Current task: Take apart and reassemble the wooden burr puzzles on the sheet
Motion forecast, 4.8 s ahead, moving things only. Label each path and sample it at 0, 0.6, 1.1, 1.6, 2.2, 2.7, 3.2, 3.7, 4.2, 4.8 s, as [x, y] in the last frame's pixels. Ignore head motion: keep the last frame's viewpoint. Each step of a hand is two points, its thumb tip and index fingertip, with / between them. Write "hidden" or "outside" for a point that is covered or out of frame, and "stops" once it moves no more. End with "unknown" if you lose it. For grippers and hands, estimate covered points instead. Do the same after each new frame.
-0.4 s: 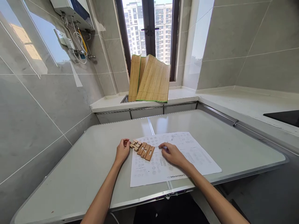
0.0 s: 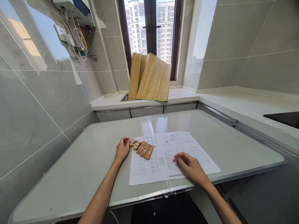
chunky light wooden burr puzzle: [135, 144] [135, 144] [135, 144] [136, 145] [136, 145] [135, 142] [135, 142] [156, 146] [169, 158] [169, 158]
left hand: [129, 141]/[129, 140] [130, 142]/[130, 141] [136, 143]/[136, 139] [139, 147]/[140, 141] [138, 146]/[140, 142] [140, 143]/[137, 139] [139, 144]/[134, 137] [161, 151]/[156, 137] [175, 169]/[174, 147] [167, 166]/[166, 151]
right hand: [178, 158]/[176, 159] [178, 159]/[176, 160] [178, 158]/[176, 159] [178, 159]/[176, 160] [179, 159]/[176, 159] [179, 159]/[177, 160] [179, 159]/[177, 160] [179, 158]/[177, 159] [179, 158]/[176, 154] [174, 163]/[174, 151]

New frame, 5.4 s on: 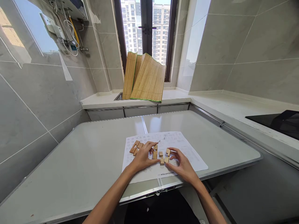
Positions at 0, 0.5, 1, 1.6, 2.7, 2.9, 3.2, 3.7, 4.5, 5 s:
chunky light wooden burr puzzle: [161, 156] [161, 156] [161, 156] [163, 154] [163, 162] [164, 161] [166, 159] [160, 151] [156, 149] [155, 146]
left hand: [160, 161]/[160, 144] [160, 159]/[156, 144] [160, 158]/[155, 143] [164, 164]/[159, 146] [165, 165]/[165, 152] [166, 162]/[166, 151] [167, 157]/[169, 151] [158, 145]/[165, 148] [152, 143]/[161, 147] [147, 139]/[155, 139]
right hand: [168, 163]/[169, 149] [168, 159]/[169, 149] [164, 165]/[163, 158] [168, 162]/[169, 150] [165, 173]/[163, 155] [166, 170]/[165, 154] [167, 166]/[168, 151] [161, 157]/[161, 145] [157, 154]/[156, 142] [156, 151]/[156, 140]

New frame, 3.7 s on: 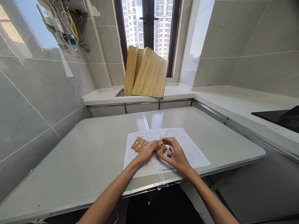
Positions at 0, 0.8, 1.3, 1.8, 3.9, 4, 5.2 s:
chunky light wooden burr puzzle: [161, 147] [157, 145] [155, 142] [155, 142] [159, 150] [159, 149] [158, 153]
left hand: [158, 141]/[166, 144] [153, 139]/[162, 143] [148, 135]/[155, 135] [150, 137]/[156, 135] unknown
right hand: [161, 153]/[162, 141] [158, 150]/[156, 138] [157, 147]/[156, 135] [157, 147]/[153, 136] [164, 154]/[166, 149] [164, 153]/[165, 151] [163, 156]/[159, 151]

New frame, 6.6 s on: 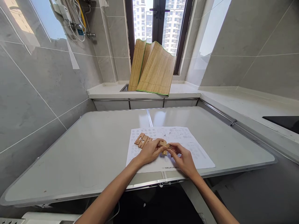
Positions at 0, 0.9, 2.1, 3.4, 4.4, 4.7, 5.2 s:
chunky light wooden burr puzzle: [164, 147] [165, 147] [166, 148] [182, 130] stops
flat notched wooden piece: [143, 141] [143, 141] [143, 141] [143, 141] [143, 141] [144, 142] [151, 143]
flat wooden piece with closed slot: hidden [147, 143] [147, 143] [147, 143] [147, 144] [148, 144] [156, 144]
left hand: [166, 148]/[165, 143] [170, 158]/[168, 144] [169, 158]/[171, 141] [145, 139]/[144, 133] [133, 136]/[137, 134] [135, 135]/[139, 135] [146, 141]/[143, 141]
right hand: [170, 149]/[169, 146] [171, 150]/[168, 147] [173, 146]/[171, 153] [184, 130]/[187, 131] [143, 151]/[145, 134] [142, 149]/[145, 134] [150, 150]/[152, 134]

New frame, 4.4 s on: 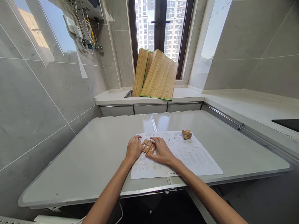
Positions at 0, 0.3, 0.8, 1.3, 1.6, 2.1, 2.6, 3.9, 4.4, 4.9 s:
flat notched wooden piece: [144, 145] [146, 145] [150, 145] [150, 145] [150, 144] [156, 144] [158, 139] [159, 142] [158, 146] [157, 147]
flat notched wooden piece: [148, 147] [149, 147] [156, 147] [157, 147] [157, 147] [160, 138] hidden hidden hidden hidden
flat wooden piece with closed slot: [152, 149] [153, 149] [161, 148] [162, 148] [162, 148] [164, 143] hidden [165, 139] [162, 141] [161, 142]
left hand: [138, 140]/[142, 139] [140, 140]/[144, 139] [151, 145]/[148, 145] [151, 147]/[148, 146] [151, 147]/[148, 145] [156, 145]/[156, 151] [152, 139]/[151, 146] [154, 141]/[154, 145] [158, 144]/[157, 148] [158, 143]/[160, 147]
right hand: [148, 155]/[150, 139] [147, 154]/[150, 139] [155, 154]/[156, 139] [157, 154]/[158, 140] [156, 155]/[158, 141] [158, 148]/[162, 135] [168, 135]/[167, 131] [166, 143]/[165, 135] [162, 146]/[163, 136] [161, 146]/[160, 138]

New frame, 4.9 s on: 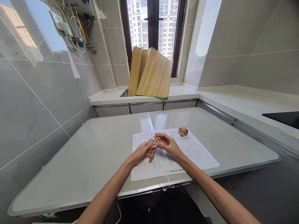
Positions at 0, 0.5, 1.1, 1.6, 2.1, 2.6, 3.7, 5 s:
flat notched wooden piece: [153, 146] [151, 144] [152, 142] [154, 141] [154, 141] [154, 141] [154, 143] [159, 146]
left hand: [155, 142]/[157, 146] [153, 141]/[154, 145] [150, 139]/[151, 142] [150, 139]/[152, 143] [150, 139]/[151, 143] [150, 139]/[149, 143] [151, 140]/[147, 145] [154, 143]/[152, 148]
right hand: [157, 145]/[156, 137] [155, 151]/[154, 136] [157, 147]/[159, 131] [160, 146]/[158, 130] [161, 149]/[157, 131] [160, 150]/[157, 131] [156, 155]/[156, 135] [157, 158]/[155, 139]

